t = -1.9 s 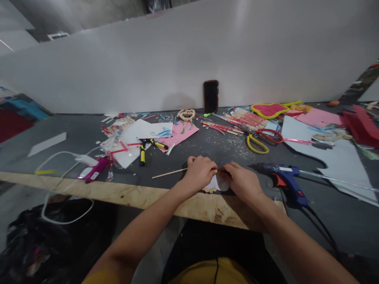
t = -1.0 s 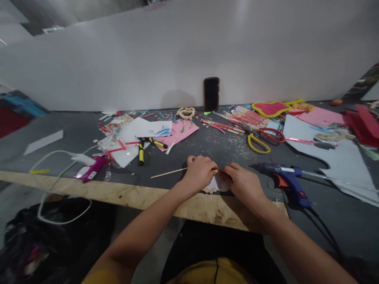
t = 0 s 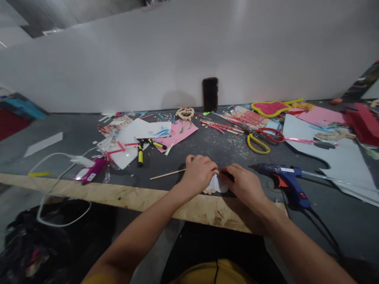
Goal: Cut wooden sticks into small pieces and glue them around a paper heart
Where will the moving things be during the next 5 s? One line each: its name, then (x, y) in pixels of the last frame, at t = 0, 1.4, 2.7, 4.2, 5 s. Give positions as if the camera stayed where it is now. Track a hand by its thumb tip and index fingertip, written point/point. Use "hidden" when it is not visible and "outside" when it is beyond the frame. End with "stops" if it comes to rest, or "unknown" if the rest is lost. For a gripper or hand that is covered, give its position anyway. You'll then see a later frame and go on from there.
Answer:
white paper heart edged with wooden pieces: (215, 184) (212, 177) (214, 179) (212, 177) (210, 176)
left hand: (215, 170)/(216, 171) (212, 166)/(213, 167) (205, 174)/(219, 169) (202, 171)/(214, 168) (198, 166)/(209, 163)
right hand: (223, 174)/(221, 173) (220, 168)/(218, 169) (231, 169)/(223, 168) (221, 169)/(218, 169) (219, 169)/(218, 168)

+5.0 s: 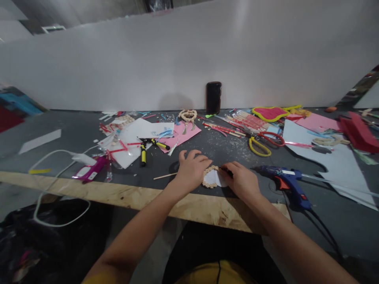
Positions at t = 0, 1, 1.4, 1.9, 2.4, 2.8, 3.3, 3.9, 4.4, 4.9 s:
left hand: (202, 168)/(213, 164) (213, 167)/(212, 166) (213, 166)/(212, 166) (214, 166)/(213, 165) (214, 168)/(216, 164) (213, 167)/(216, 164) (215, 168)/(219, 164) stops

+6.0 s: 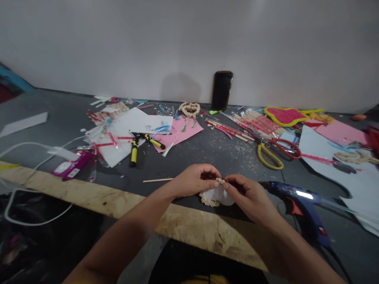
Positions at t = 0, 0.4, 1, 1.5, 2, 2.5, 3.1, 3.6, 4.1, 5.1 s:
white paper heart edged with wooden pieces: (217, 193) (217, 194) (218, 195) (217, 195) (216, 191) (216, 191) (214, 188) (213, 184) (214, 184) (215, 197)
left hand: (220, 184)/(222, 180) (220, 183)/(220, 183) (222, 185)/(221, 185) (221, 184)/(220, 185) (220, 179)/(219, 179) (220, 179)/(218, 179) (217, 176)/(217, 175) (210, 169)/(213, 170) (212, 177)/(215, 169) (221, 185)/(223, 173)
right hand: (223, 183)/(220, 184) (224, 184)/(222, 186) (224, 185)/(221, 188) (224, 185)/(221, 187) (225, 184)/(221, 181) (225, 183)/(221, 181) (235, 175)/(235, 170) (251, 166)/(251, 172) (264, 164)/(265, 178) (240, 172)/(234, 178)

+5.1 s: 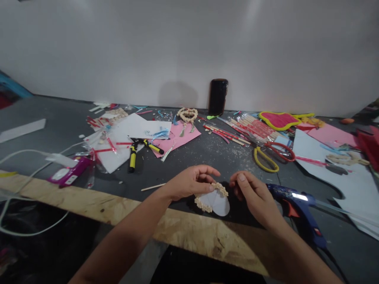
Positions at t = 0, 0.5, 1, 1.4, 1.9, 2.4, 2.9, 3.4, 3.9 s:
white paper heart edged with wooden pieces: (213, 200) (212, 203) (212, 203) (211, 202) (210, 201) (210, 198) (212, 189) (215, 196) (215, 200)
left hand: (218, 189)/(220, 176) (217, 192)/(221, 179) (216, 192)/(221, 179) (216, 193)/(221, 180) (214, 189)/(220, 178) (214, 187)/(219, 177) (212, 178)/(215, 170) (217, 185)/(219, 182) (218, 186)/(217, 189)
right hand: (236, 175)/(230, 182) (229, 181)/(233, 185) (230, 180)/(225, 185) (228, 181)/(221, 188) (221, 193)/(217, 187) (219, 192)/(217, 191) (224, 187)/(220, 177) stops

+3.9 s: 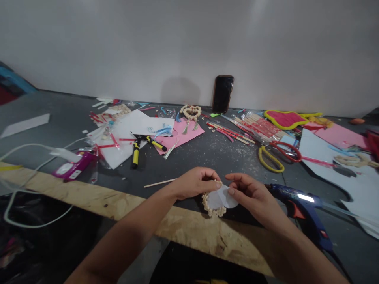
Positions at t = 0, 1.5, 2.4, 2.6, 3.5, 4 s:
left hand: (223, 185)/(221, 187) (221, 186)/(222, 185) (222, 188)/(222, 188) (222, 189)/(222, 189) (212, 168)/(213, 165) (207, 161)/(208, 163)
right hand: (229, 188)/(225, 178) (229, 186)/(226, 189) (226, 190)/(224, 187) (225, 189)/(224, 188) (240, 178)/(237, 174) (270, 211)/(261, 201)

